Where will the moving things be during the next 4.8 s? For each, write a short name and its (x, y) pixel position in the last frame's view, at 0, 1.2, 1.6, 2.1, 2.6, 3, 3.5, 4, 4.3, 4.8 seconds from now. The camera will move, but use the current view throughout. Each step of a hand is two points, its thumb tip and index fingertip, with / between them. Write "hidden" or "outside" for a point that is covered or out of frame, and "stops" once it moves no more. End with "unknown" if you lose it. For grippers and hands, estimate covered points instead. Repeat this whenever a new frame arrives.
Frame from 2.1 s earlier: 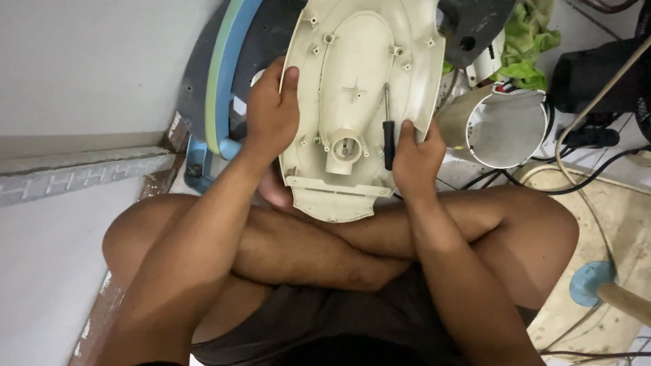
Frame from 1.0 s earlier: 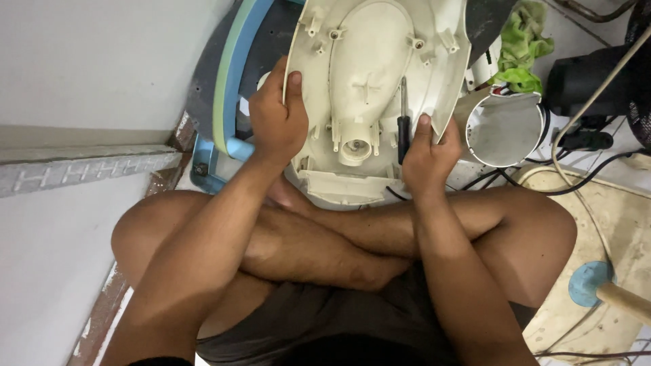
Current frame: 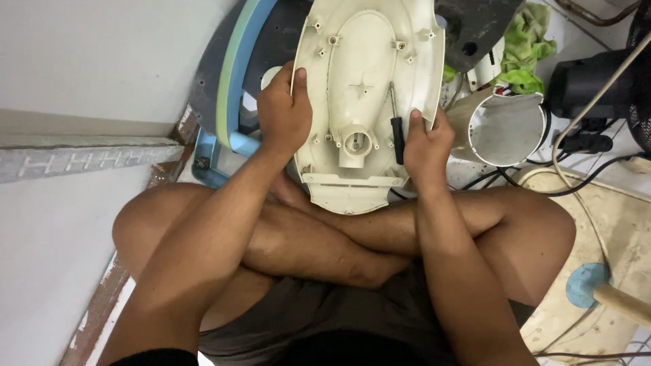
cream and yellow oval plastic housing: (361, 86) (357, 90) (356, 90) (358, 90) (355, 91) (379, 94) (381, 95) (350, 94) (343, 98) (341, 87)
black-handled screwdriver: (397, 123) (388, 126) (390, 123) (388, 122) (386, 125) (394, 128) (399, 127) (421, 119) stops
left hand: (301, 70)/(305, 65) (298, 88)/(300, 71) (297, 90)/(296, 74) (299, 88)/(296, 73) (304, 85)/(280, 49) (327, 126)/(336, 65) (336, 139)/(322, 81) (288, 121)/(259, 79) (350, 147)/(355, 110) (343, 145)/(333, 129)
right hand: (417, 112)/(413, 109) (389, 120)/(457, 77) (390, 123)/(424, 83) (387, 125)/(432, 87) (385, 124)/(441, 82) (390, 145)/(405, 124) (397, 131)/(406, 134) (425, 129)/(425, 117) (430, 131)/(423, 121) (416, 131)/(420, 109)

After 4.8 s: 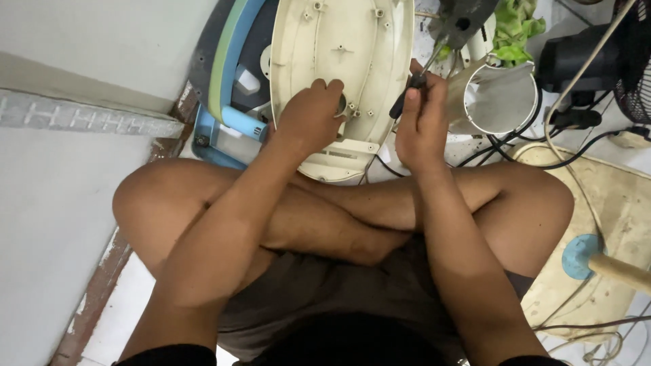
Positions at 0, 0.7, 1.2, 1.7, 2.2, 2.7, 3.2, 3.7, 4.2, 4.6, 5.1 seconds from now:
cream and yellow oval plastic housing: (341, 55) (345, 52) (344, 57) (354, 79) (351, 110) (362, 103) stops
black-handled screwdriver: (418, 80) (417, 89) (433, 77) (362, 130) (466, 86) (425, 109) (432, 112) (441, 114) (443, 118) (438, 114) (435, 109)
left hand: (342, 118)/(333, 101) (357, 114)/(329, 70) (343, 61)/(314, 55) (348, 59)/(347, 90) (340, 76)/(342, 90) (345, 61)/(349, 81) (342, 66)/(345, 82) (346, 64)/(346, 81) (342, 68)/(344, 83) stops
right hand: (415, 91)/(419, 72) (422, 71)/(402, 78) (398, 82)/(418, 89) (342, 116)/(372, 125) (447, 74)/(430, 80) (411, 100)/(405, 111) (419, 100)/(410, 114) (432, 100)/(420, 111) (439, 98)/(427, 111) (425, 106)/(416, 115) (422, 94)/(416, 100)

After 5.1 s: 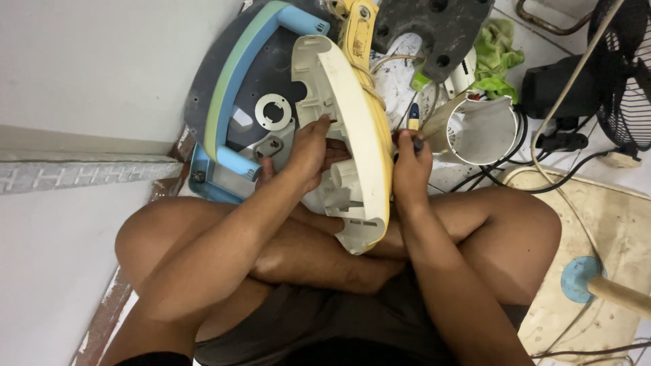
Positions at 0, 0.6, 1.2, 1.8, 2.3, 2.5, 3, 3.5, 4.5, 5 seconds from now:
cream and yellow oval plastic housing: (349, 140) (346, 143) (344, 141) (354, 139) (333, 121) (336, 124) (342, 121) stops
black-handled screwdriver: (418, 143) (408, 132) (398, 139) (416, 128) (405, 133) (402, 137) (410, 137) (375, 178) (351, 167) (358, 170)
left hand: (326, 114)/(333, 123) (325, 114)/(333, 123) (297, 98)/(288, 96) (312, 132)/(299, 123) (272, 110)/(266, 107) (274, 115)/(270, 106) (301, 103)/(290, 90) (289, 105)/(293, 98) (296, 113)/(296, 97) (301, 108)/(298, 92)
right hand: (406, 130)/(400, 136) (397, 125)/(390, 123) (366, 158)/(394, 117) (402, 152)/(414, 112) (398, 142)/(407, 119) (390, 143)/(401, 121) (388, 142)/(410, 115) (362, 184)/(362, 175) (344, 169)/(379, 175) (355, 168)/(380, 184)

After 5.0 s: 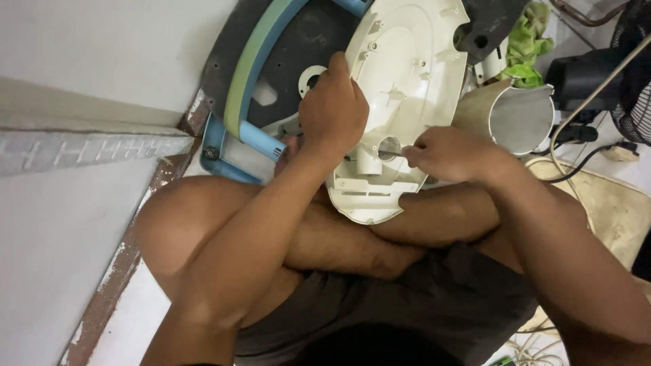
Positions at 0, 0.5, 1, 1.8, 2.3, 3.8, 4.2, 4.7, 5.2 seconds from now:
black-handled screwdriver: (405, 154) (394, 150) (392, 147) (401, 149) (402, 143) (405, 149) (405, 146) (403, 146) (408, 143)
left hand: (348, 82)/(343, 63) (345, 86)/(339, 64) (338, 85)/(337, 72) (335, 82)/(334, 68) (335, 82)/(334, 70) stops
right hand: (404, 151)/(428, 169) (398, 156)/(415, 154) (415, 148)/(418, 158) (402, 157)/(391, 137) (398, 147)/(388, 125) (402, 155)/(394, 132) (404, 151)/(394, 130) (403, 153)/(396, 139) (406, 149)/(392, 123)

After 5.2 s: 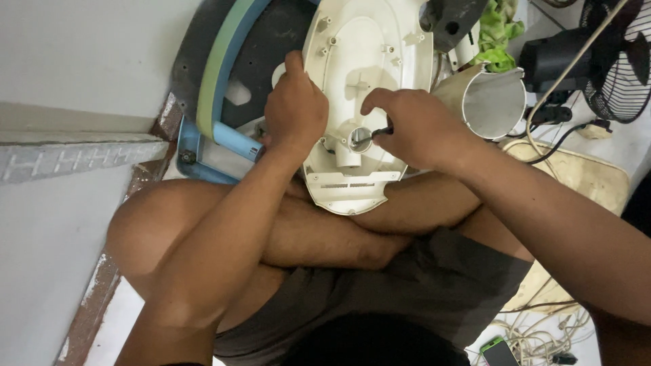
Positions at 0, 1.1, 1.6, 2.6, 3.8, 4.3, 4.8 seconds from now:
black-handled screwdriver: (380, 132) (370, 139) (376, 140) (460, 160) (479, 156) (475, 153) (473, 151)
left hand: (303, 80)/(302, 67) (301, 82)/(303, 71) (302, 78)/(302, 65) (332, 113)/(311, 71) (364, 141)/(350, 123) (357, 133)/(357, 131) (350, 155)/(352, 139)
right hand: (379, 139)/(364, 114) (366, 123)/(379, 121) (374, 123)/(385, 125) (472, 165)/(454, 142) (491, 146)/(484, 125) (486, 144)/(478, 124) (485, 142)/(476, 121)

